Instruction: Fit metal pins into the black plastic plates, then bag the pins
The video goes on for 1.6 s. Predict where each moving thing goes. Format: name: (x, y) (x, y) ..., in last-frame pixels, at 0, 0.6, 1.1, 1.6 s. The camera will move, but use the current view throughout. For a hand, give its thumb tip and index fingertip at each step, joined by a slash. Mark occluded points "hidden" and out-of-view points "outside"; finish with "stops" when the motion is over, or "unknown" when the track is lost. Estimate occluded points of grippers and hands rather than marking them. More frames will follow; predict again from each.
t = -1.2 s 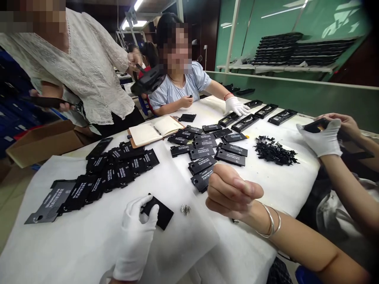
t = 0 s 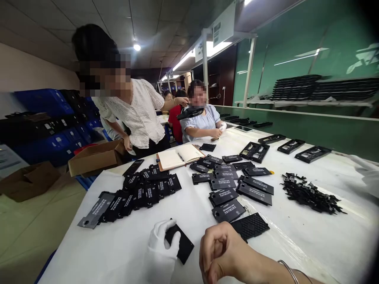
right hand: outside/(208, 269) (202, 260)/(198, 256) outside/(190, 274) outside/(190, 271)

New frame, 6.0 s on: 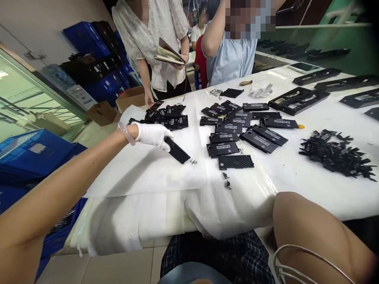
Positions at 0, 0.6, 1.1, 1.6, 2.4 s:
black plastic plate: (176, 151) (172, 148) (165, 156) stops
left hand: (169, 150)/(169, 147) (169, 143)/(169, 140) (162, 146)/(165, 146) (156, 141)/(158, 137) (152, 140)/(153, 138)

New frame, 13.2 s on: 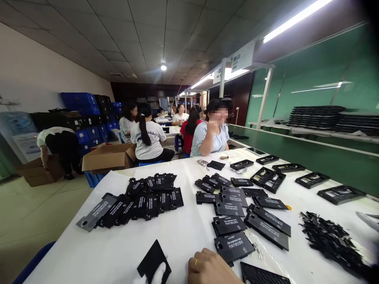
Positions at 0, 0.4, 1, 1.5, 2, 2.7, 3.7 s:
black plastic plate: hidden (155, 264) (156, 266) (156, 266) (160, 273) (169, 282) (201, 241)
right hand: (187, 282)/(198, 282) (206, 245)/(198, 252) (209, 265)/(204, 279) (205, 269)/(206, 282) (187, 283)/(177, 268) outside (205, 268)/(203, 230)

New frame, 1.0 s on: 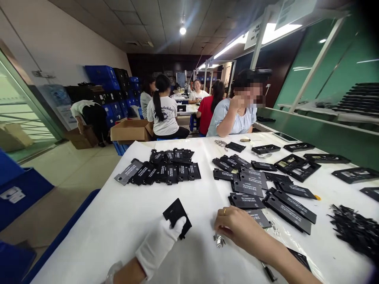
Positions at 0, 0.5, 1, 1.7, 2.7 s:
black plastic plate: (177, 217) (178, 217) (181, 222) (190, 230) (224, 206)
left hand: (184, 218)/(183, 226) (185, 217)/(184, 229) (191, 230)/(187, 231) (198, 234)/(193, 238) (189, 222)/(186, 241)
right hand: (223, 226)/(218, 234) (219, 228)/(219, 237) (205, 234)/(196, 222) (204, 250)/(201, 236) (229, 227)/(226, 198)

